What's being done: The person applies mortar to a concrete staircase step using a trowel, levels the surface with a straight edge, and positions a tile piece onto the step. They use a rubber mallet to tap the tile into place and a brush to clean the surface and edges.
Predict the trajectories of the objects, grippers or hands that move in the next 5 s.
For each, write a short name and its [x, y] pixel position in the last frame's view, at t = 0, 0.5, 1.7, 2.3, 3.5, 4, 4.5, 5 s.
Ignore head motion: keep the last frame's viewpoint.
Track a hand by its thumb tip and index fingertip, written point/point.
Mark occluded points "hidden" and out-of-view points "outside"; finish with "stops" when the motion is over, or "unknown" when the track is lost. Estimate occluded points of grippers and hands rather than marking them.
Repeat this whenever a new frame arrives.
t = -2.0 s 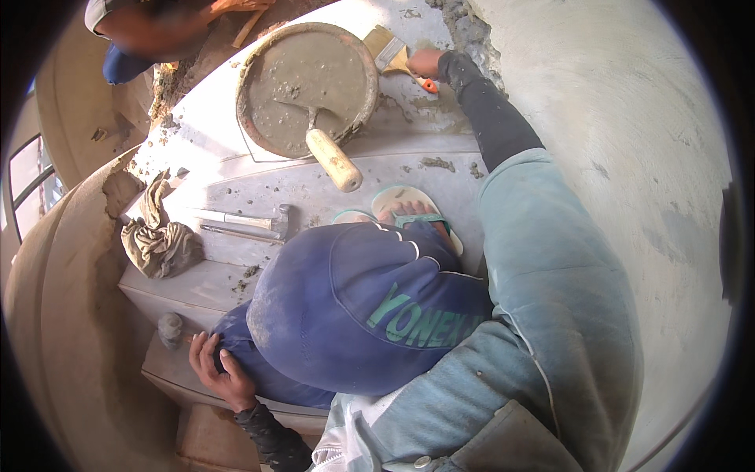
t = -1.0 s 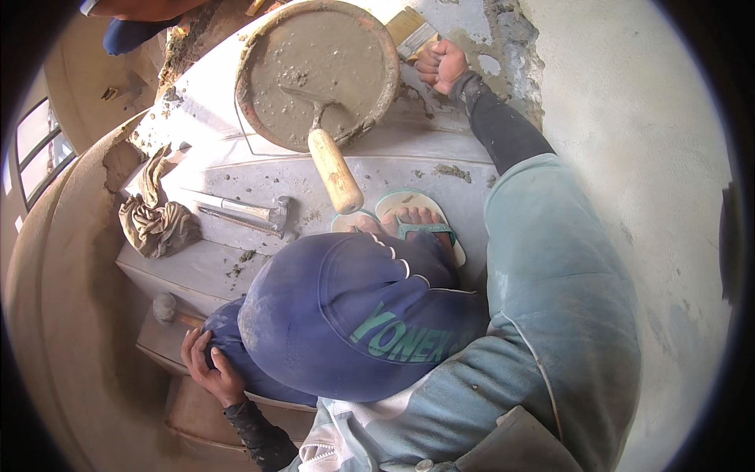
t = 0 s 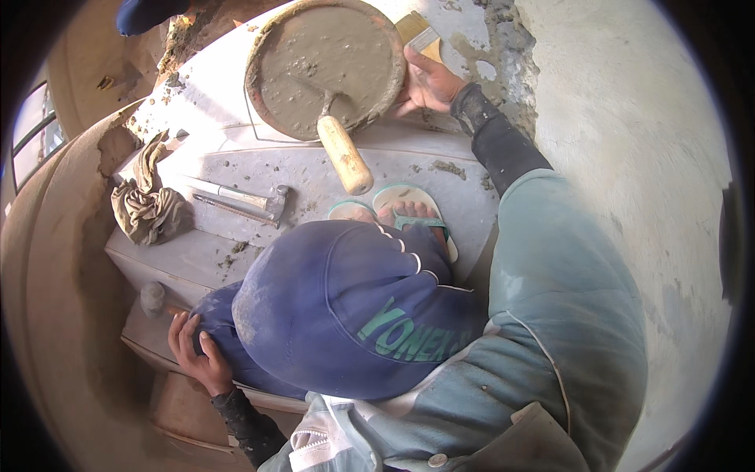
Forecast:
round bucket of mortar with a trowel in it: [326, 71] [286, 67] [232, 75] stops
black rubber mallet with wooden handle: [157, 301] [157, 301] [127, 203] [469, 28] [459, 45] [488, 47] [484, 49] [471, 48]
left hand: [203, 337]/[195, 320] [205, 326]/[197, 311] [164, 280]/[152, 265] [391, 183]/[364, 137] [397, 171]/[360, 148] [398, 174]/[362, 145] [395, 179]/[363, 146] [388, 188]/[361, 145]
right hand: [398, 54]/[380, 68] [351, 70]/[341, 66] [326, 175]/[298, 112] [452, 9]/[454, 16] [448, 27]/[457, 39] [471, 34]/[482, 46] [475, 41]/[473, 47] [456, 33]/[465, 44]

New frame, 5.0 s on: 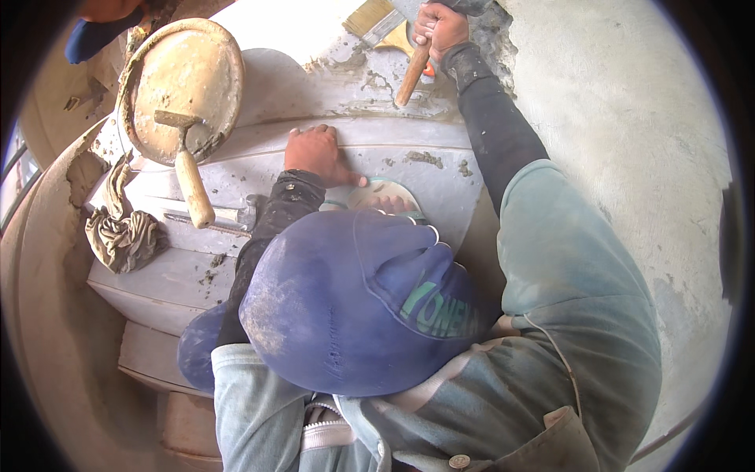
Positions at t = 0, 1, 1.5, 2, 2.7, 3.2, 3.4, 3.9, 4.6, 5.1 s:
black rubber mallet with wooden handle: [435, 27] [435, 39] [453, 48] [458, 42] [419, 44] [362, 32] [368, 19] [348, 30] [377, 35] [299, 6]
left hand: [358, 184]/[325, 142] [353, 186]/[325, 141] [353, 183]/[326, 143] [358, 181]/[327, 140] [347, 169]/[321, 141] [354, 173]/[322, 147] [354, 171]/[322, 144] [352, 168]/[323, 149] [276, 177]/[260, 151] [145, 287]/[107, 251]
right hand: [418, 12]/[429, 24] [425, 26]/[426, 35] [435, 34]/[448, 47] [440, 26]/[452, 39] [402, 27]/[411, 41] [340, 21]/[348, 32] [346, 4]/[354, 17] [321, 18]/[332, 30] [357, 19]/[364, 31] [165, 51]/[172, 62]

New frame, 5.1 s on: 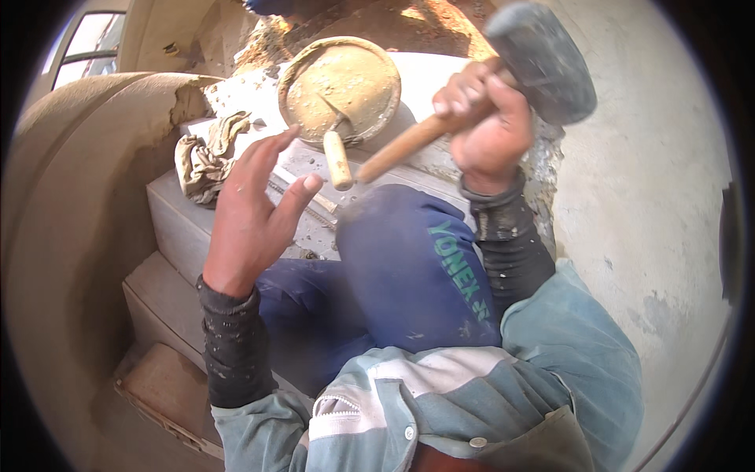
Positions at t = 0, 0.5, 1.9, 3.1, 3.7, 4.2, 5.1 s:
paintbrush with orange-tipped handle: [486, 124] [486, 124] [494, 128] [158, 437] [159, 413] [157, 421] hidden
black rubber mallet with wooden handle: [495, 92] [137, 263] [218, 297] stops
left hand: [316, 181]/[297, 137] [176, 299]/[181, 302] [232, 319]/[224, 319] [192, 454]/[183, 441] [177, 435]/[165, 430] [164, 418]/[152, 413] [432, 214]/[415, 175]
right hand: [490, 82]/[476, 83] [395, 169]/[400, 150] [496, 141]/[502, 140] [320, 302]/[296, 278] [443, 211]/[453, 174] [535, 195]/[539, 183] [546, 207]/[546, 200]

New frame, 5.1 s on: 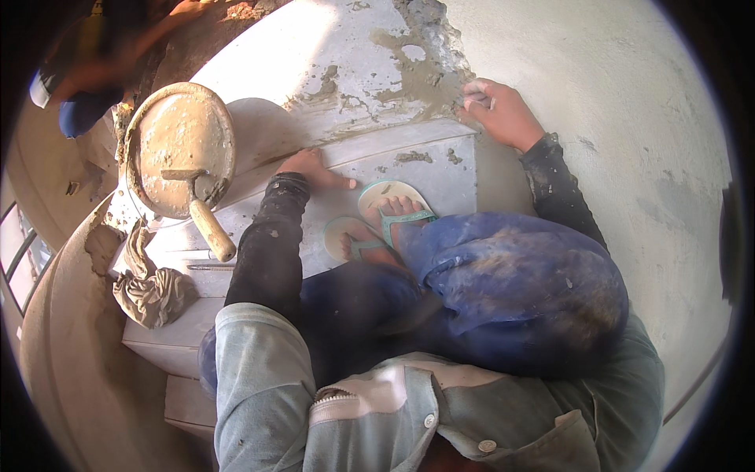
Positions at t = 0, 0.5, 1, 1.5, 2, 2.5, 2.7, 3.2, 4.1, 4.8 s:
black rubber mallet with wooden handle: [233, 381] [233, 381] [233, 381] [233, 381] [233, 381] [229, 387] [176, 441] [417, 45] [383, 49] [391, 57]
left hand: [351, 184]/[314, 153] [344, 181]/[308, 164] [183, 280]/[135, 214] [222, 297]/[216, 289] [207, 340]/[195, 347] [222, 382]/[213, 392] [181, 431]/[169, 414] outside [358, 141]/[357, 142] [361, 139]/[359, 141]
right hand: [469, 102]/[465, 91] [669, 209]/[677, 167] [631, 224]/[639, 190] [647, 193]/[649, 159] [631, 255]/[641, 217] [583, 248]/[595, 191] [475, 304]/[462, 244] outside outside [346, 14]/[354, 12]

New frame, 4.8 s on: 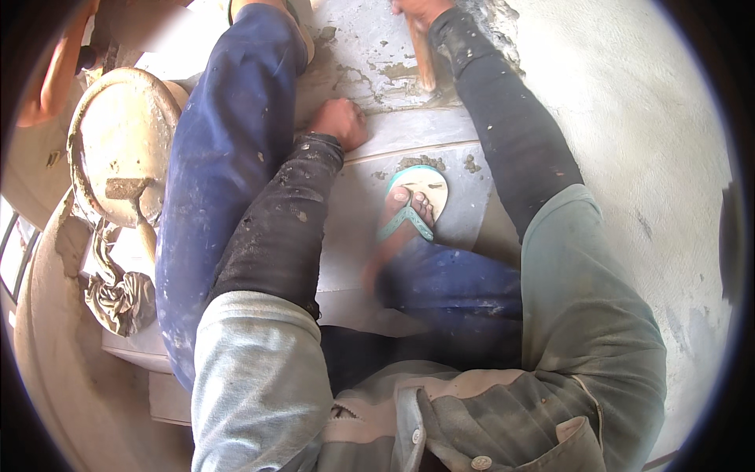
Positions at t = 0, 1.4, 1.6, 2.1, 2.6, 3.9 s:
right hand: outside [397, 9]/[399, 12] [388, 4]/[387, 9] outside [408, 8]/[406, 22] [415, 3]/[409, 15]

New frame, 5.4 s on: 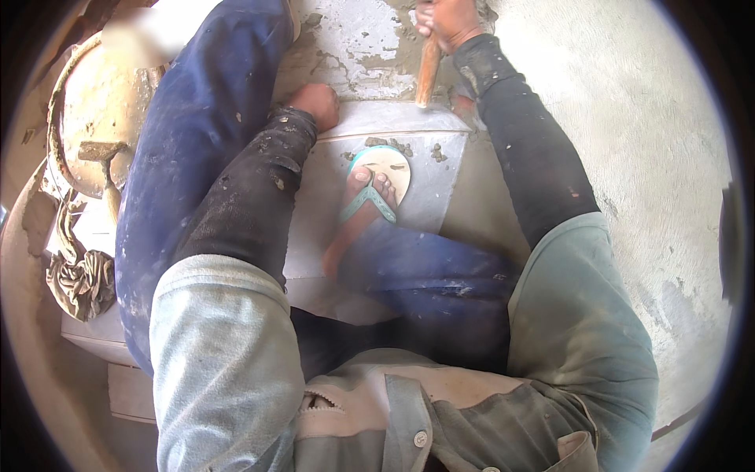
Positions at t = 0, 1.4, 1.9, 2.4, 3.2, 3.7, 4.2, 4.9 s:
black rubber mallet with wooden handle: [434, 29] [434, 38] [444, 22] [435, 41] [415, 16] [410, 4] [564, 41] [134, 363]
left hand: [334, 107]/[330, 108] [333, 104]/[329, 107] [329, 106]/[326, 107] [333, 108]/[329, 108] [327, 104]/[325, 107] [356, 86]/[345, 87] [344, 142]/[326, 140] [166, 378]/[179, 372]
right hand: outside/[425, 1] [421, 1]/[415, 16] outside/[422, 0] outside/[419, 7] outside/[393, 4] outside/[394, 3] outside [157, 357]/[159, 313]

